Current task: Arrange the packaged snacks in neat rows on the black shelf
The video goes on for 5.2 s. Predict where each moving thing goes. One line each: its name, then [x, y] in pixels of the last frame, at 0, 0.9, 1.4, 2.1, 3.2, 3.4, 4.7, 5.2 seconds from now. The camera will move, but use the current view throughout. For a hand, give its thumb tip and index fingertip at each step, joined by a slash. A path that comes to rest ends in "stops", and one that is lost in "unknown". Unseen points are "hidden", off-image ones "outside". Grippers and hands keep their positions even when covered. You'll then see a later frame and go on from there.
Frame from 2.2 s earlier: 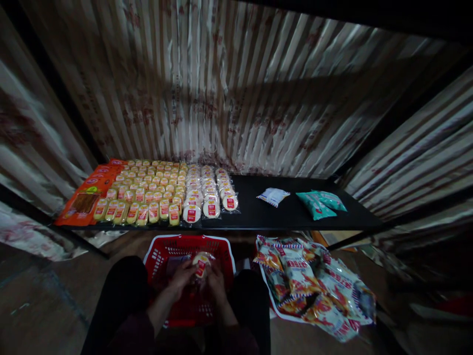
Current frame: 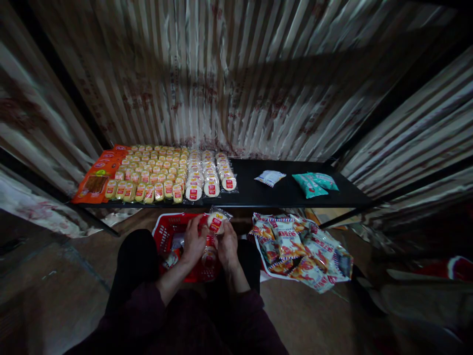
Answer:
round white wrapped cake with red label: [217, 222] [205, 221] [206, 220] [210, 221] [219, 219] [222, 217] [228, 207] [231, 204]
left hand: [204, 226]/[205, 216] [208, 227]/[207, 221] [203, 224]/[202, 218] [208, 223]/[210, 219] [216, 223]/[214, 220] [217, 222]/[216, 219] [223, 212]/[220, 207] [223, 211]/[222, 206]
right hand: [224, 221]/[222, 220] [218, 224]/[212, 218] [214, 227]/[213, 218] [212, 229]/[210, 220] [228, 223]/[224, 220] [230, 222]/[226, 219] [236, 209]/[233, 206] [238, 206]/[237, 204]

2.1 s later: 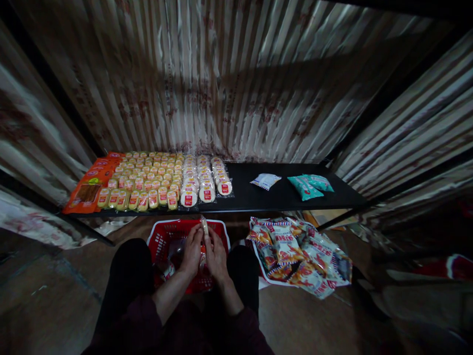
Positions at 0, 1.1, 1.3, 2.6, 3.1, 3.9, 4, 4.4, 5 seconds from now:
round white wrapped cake with red label: [205, 228] [214, 225] [217, 223] [223, 213] [226, 209] [227, 201] [228, 201] [229, 198] [229, 197]
left hand: [202, 230]/[204, 226] [211, 230]/[209, 226] [212, 228]/[211, 225] [218, 218]/[215, 212] [219, 216]/[218, 211] [222, 213]/[222, 203] [222, 213]/[222, 203] [224, 208]/[224, 197] [224, 207]/[224, 196]
right hand: [206, 236]/[205, 227] [223, 229]/[220, 226] [225, 228]/[221, 224] [231, 214]/[229, 211] [233, 211]/[233, 209] [234, 202]/[234, 200] [234, 203]/[234, 200] [235, 199]/[235, 197] [236, 199]/[235, 197]

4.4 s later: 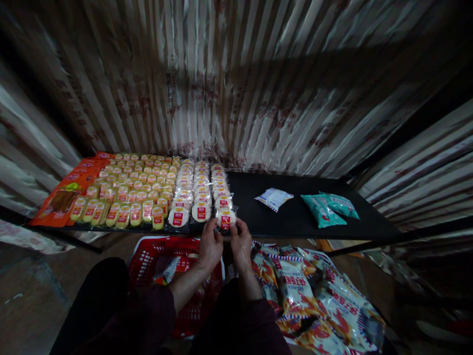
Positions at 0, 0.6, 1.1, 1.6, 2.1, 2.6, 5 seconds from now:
round white wrapped cake with red label: [225, 220] [227, 218] [225, 212] [226, 210] [224, 209] [222, 209] [221, 212]
right hand: [233, 222]/[233, 218] [235, 221]/[234, 218] [234, 215]/[234, 212] [233, 214]/[233, 212] [231, 210]/[234, 204] [228, 210]/[231, 203] unknown

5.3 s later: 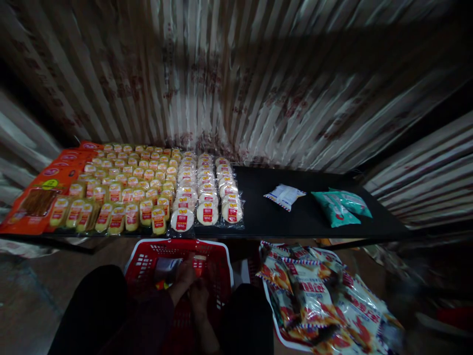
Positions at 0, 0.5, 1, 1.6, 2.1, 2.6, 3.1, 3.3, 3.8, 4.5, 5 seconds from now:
round white wrapped cake with red label: hidden [194, 272] [199, 285] [206, 279] [202, 282] [207, 275] [209, 286] [216, 288] [210, 265] [212, 252] [212, 237]
left hand: [201, 261]/[197, 258] [188, 272]/[193, 270] [196, 286]/[207, 282] [193, 267]/[198, 265] [195, 275]/[194, 270] [200, 293]/[197, 280] [207, 291]/[207, 280] [214, 295]/[214, 284] [204, 275]/[203, 269] [206, 263]/[204, 258] [202, 249]/[200, 237]

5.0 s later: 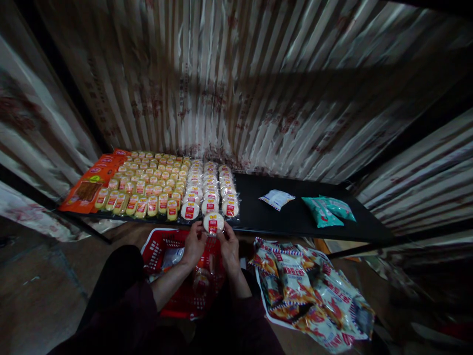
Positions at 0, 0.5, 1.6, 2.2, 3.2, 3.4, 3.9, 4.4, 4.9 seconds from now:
round white wrapped cake with red label: [213, 224] [213, 216] [210, 211] [210, 211] [211, 211] [211, 211] stops
left hand: [205, 232]/[204, 223] [205, 229]/[206, 216] [206, 229]/[208, 214] [206, 237]/[212, 221] stops
right hand: [218, 229]/[221, 219] [218, 221]/[220, 214] [216, 218]/[219, 211] [217, 220]/[219, 210] [216, 220]/[218, 210] [216, 220]/[217, 210] [216, 220]/[218, 211] [215, 219]/[217, 210] [215, 216]/[218, 207]

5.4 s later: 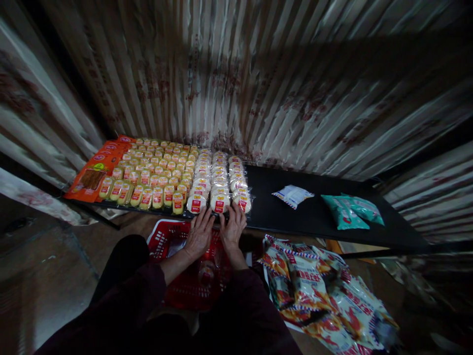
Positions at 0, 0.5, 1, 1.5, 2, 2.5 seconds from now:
left hand: [209, 230]/[216, 217] [211, 222]/[215, 206] unknown

